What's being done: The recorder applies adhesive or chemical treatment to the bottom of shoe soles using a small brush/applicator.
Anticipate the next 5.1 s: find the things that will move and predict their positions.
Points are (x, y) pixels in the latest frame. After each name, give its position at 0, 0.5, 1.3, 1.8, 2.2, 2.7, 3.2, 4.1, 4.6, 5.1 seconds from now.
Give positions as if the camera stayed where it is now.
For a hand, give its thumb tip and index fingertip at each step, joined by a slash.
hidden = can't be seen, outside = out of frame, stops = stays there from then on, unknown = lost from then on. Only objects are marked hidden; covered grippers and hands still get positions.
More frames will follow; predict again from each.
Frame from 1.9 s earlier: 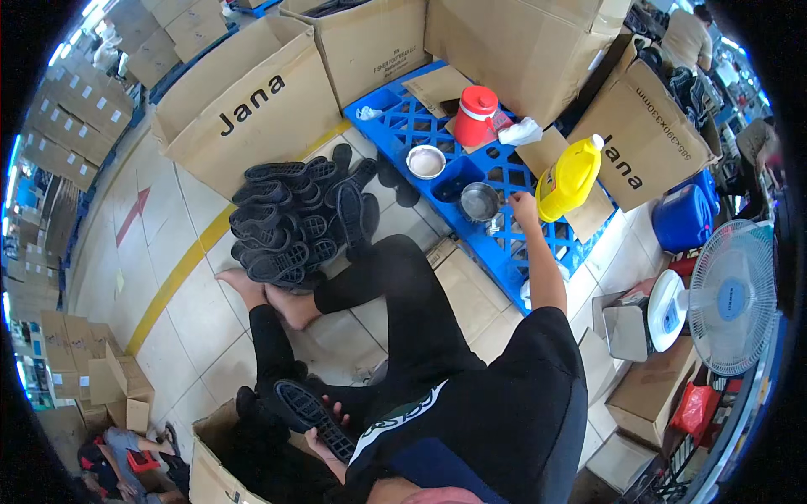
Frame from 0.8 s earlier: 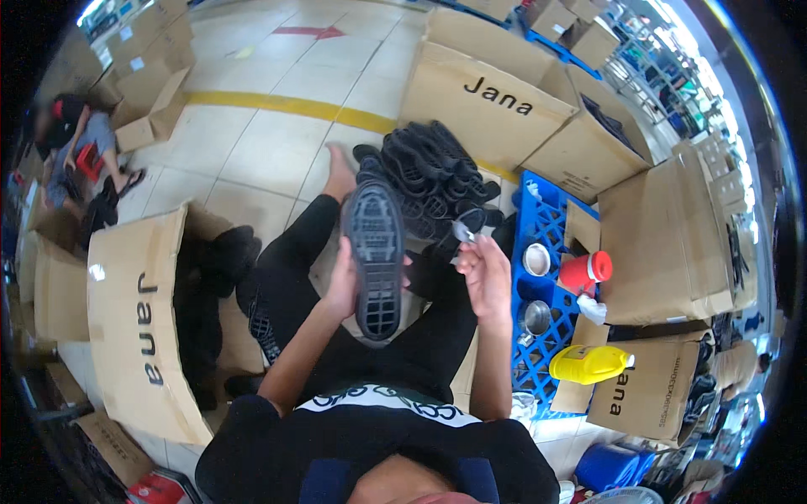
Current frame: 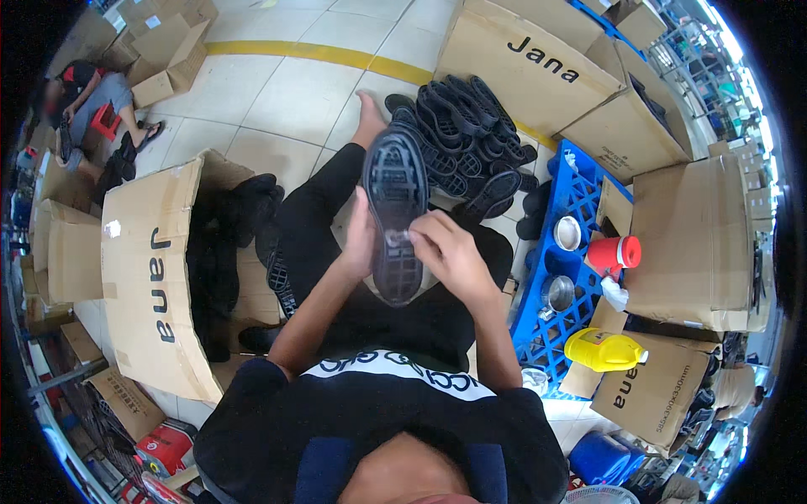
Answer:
small metal applicator with swab tip: (402, 237) (433, 182) (425, 218) (405, 294) (397, 227) (399, 288) (414, 251) (465, 281) (486, 282) (502, 281)
black rubber shoe sole: (396, 214) (395, 211) (398, 218) (385, 212) (389, 223) (378, 216) (390, 215) (470, 98) hidden hidden
black rubber shoe sole: (281, 285) (281, 285) (281, 285) (281, 285) (281, 285) (281, 285) (281, 285) (281, 285) (281, 285) (293, 263)
left hand: (354, 184)/(412, 190) (355, 182)/(419, 193) (359, 188)/(415, 199) (338, 185)/(405, 188) (342, 194)/(398, 184) (333, 188)/(401, 189) (348, 182)/(412, 188) (443, 87)/(457, 101) (272, 224)/(283, 217) (287, 235)/(266, 252)
right hand: (415, 239)/(415, 231) (451, 199)/(454, 190) (435, 234)/(437, 219) (419, 307)/(419, 296) (411, 246)/(410, 235) (417, 311)/(414, 296) (432, 279)/(426, 263) (474, 289)/(471, 285) (495, 290)/(490, 289) (512, 287)/(502, 281)

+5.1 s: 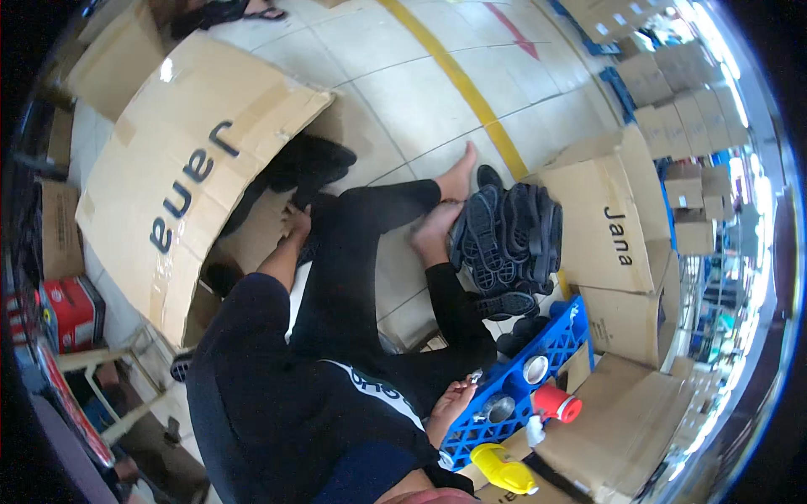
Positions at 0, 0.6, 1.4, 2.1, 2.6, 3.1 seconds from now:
small metal applicator with swab tip: (473, 378) (469, 377) (493, 409) (508, 382) (522, 353) (510, 291)
black rubber shoe sole: (306, 239) (277, 260) (455, 347) (467, 356) (465, 339) (475, 327)
left hand: (315, 207)/(284, 205) (264, 235)/(257, 219) (431, 291)/(428, 288) (449, 336)/(447, 343) (446, 301)/(456, 335) (441, 283)/(465, 314)
right hand: (477, 387)/(472, 378) (471, 389)/(468, 384) (496, 411)/(494, 413) (500, 428)/(498, 430) (520, 366)/(518, 360) (524, 302)/(510, 301)

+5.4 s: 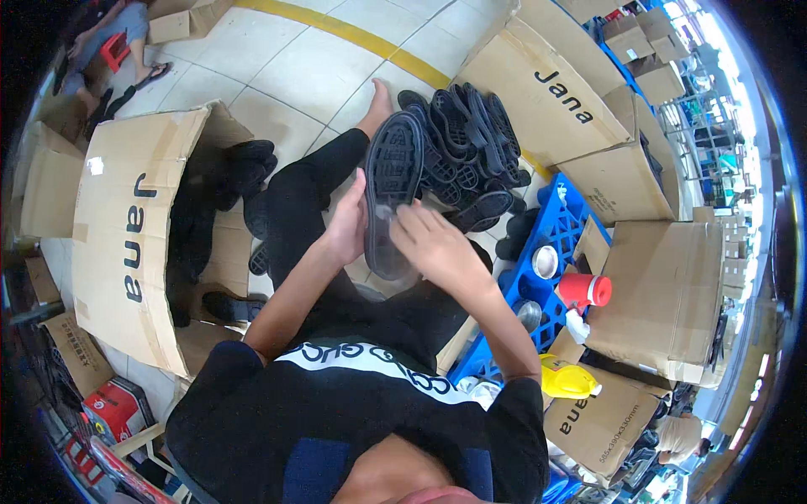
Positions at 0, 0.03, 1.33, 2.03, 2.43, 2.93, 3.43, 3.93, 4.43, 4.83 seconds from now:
small metal applicator with swab tip: (388, 214) (387, 222) (444, 300) (463, 297) (475, 295) hidden hidden hidden (477, 308) (480, 318)
black rubber shoe sole: (392, 195) (389, 194) (435, 205) hidden hidden hidden hidden hidden hidden hidden
left hand: (358, 170)/(405, 182) (356, 168)/(404, 180) (433, 170)/(446, 190) (254, 195)/(262, 189) (216, 259)/(208, 257) (242, 250)/(233, 245) (245, 247)/(236, 241) (243, 242)/(233, 235) (172, 243)/(163, 226) (227, 268)/(219, 254)
right hand: (411, 242)/(405, 226) (411, 252)/(403, 237) (449, 313)/(453, 308) (467, 308)/(460, 305) (477, 299)/(474, 292) (432, 237)/(429, 229) (427, 219)/(426, 212) (442, 230)/(441, 223) (484, 321)/(478, 317) (485, 328)/(477, 325)

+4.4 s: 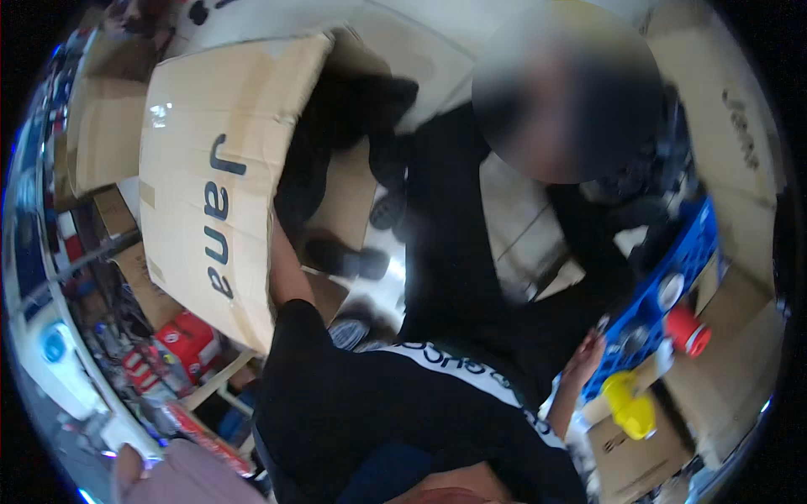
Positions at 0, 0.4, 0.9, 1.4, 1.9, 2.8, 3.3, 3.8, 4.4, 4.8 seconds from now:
small metal applicator with swab tip: (601, 324) (601, 335) (608, 360) (615, 351) (605, 340) (605, 338) hidden hidden hidden (621, 344)
black rubber shoe sole: hidden hidden hidden hidden hidden (487, 234) (564, 280) (532, 242) stops
left hand: (271, 179)/(260, 160) (343, 219)/(333, 200) (224, 112)/(224, 115) (237, 139)/(249, 138) (334, 174)/(314, 157) (497, 261)/(501, 218) (568, 285)/(565, 290) (539, 245)/(545, 245) (533, 242)/(537, 243) (533, 239)/(541, 237)
right hand: (603, 341)/(599, 332) (602, 349)/(596, 341) (614, 367)/(606, 357) (618, 362)/(610, 351) (607, 352)/(598, 343) (608, 347)/(602, 345) (622, 330)/(623, 330) (624, 346)/(625, 346) (614, 350)/(616, 351) (622, 350)/(620, 348)

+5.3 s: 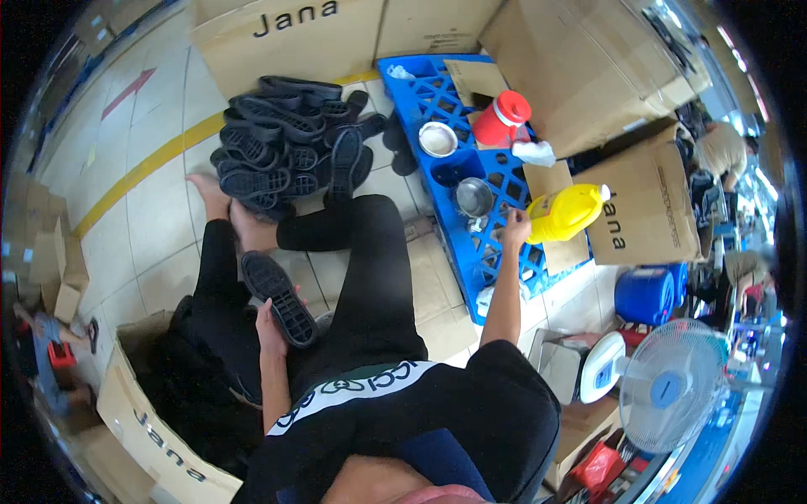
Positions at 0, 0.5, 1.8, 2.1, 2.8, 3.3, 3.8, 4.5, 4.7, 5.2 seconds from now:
small metal applicator with swab tip: (507, 210) (333, 215) (237, 242) (227, 255) (232, 255) (238, 281) (276, 328) (174, 238) (183, 227) (262, 281)
black rubber shoe sole: (279, 299) (275, 288) (277, 286) (272, 295) (276, 291) (277, 285) (220, 278) (236, 285) (234, 279) (216, 270)
left hand: (268, 297)/(287, 284) (252, 294)/(287, 272) (263, 299)/(281, 277) (258, 311)/(282, 286) (261, 304)/(277, 278) (254, 298)/(282, 277) (198, 295)/(230, 255) (210, 295)/(244, 261) (212, 294)/(245, 260) (196, 287)/(225, 251)
right hand: (513, 209)/(514, 211) (353, 207)/(348, 214) (247, 230)/(248, 234) (241, 245)/(240, 251) (242, 244)/(243, 250) (247, 269)/(248, 267) (289, 319)/(283, 313) (207, 236)/(187, 232) (213, 234)/(194, 228) (286, 282)/(275, 278)

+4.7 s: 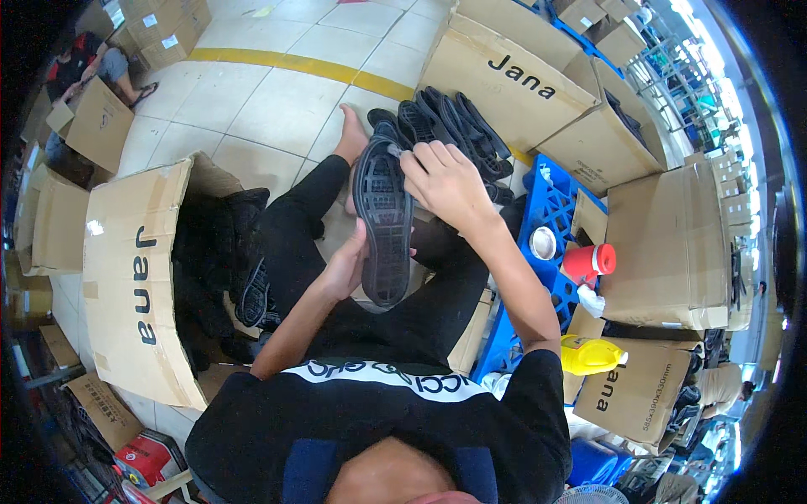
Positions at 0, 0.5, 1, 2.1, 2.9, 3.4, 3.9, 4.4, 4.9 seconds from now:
small metal applicator with swab tip: (396, 151) (406, 242) (380, 248) (403, 251) (455, 273) (464, 288) (483, 282) (481, 282) (457, 259)
black rubber shoe sole: (383, 222) (374, 202) (368, 195) (379, 202) (429, 164) hidden hidden hidden hidden
black rubber shoe sole: (253, 294) (253, 294) (253, 294) (253, 294) (253, 294) (253, 294) (278, 297) (241, 273) (383, 280)
left hand: (358, 215)/(401, 216) (348, 197)/(390, 196) (339, 190)/(389, 186) (353, 189)/(398, 190) (416, 144)/(434, 154) (336, 191)/(339, 186) (272, 322)/(256, 333) (235, 259)/(224, 253) (355, 231)/(363, 234)
right hand: (412, 179)/(407, 161) (422, 259)/(423, 249) (394, 255)/(396, 243) (425, 277)/(416, 265) (464, 284)/(464, 281) (474, 296)/(466, 295) (490, 289)/(481, 286) (489, 290)/(481, 288) (471, 267)/(464, 267)

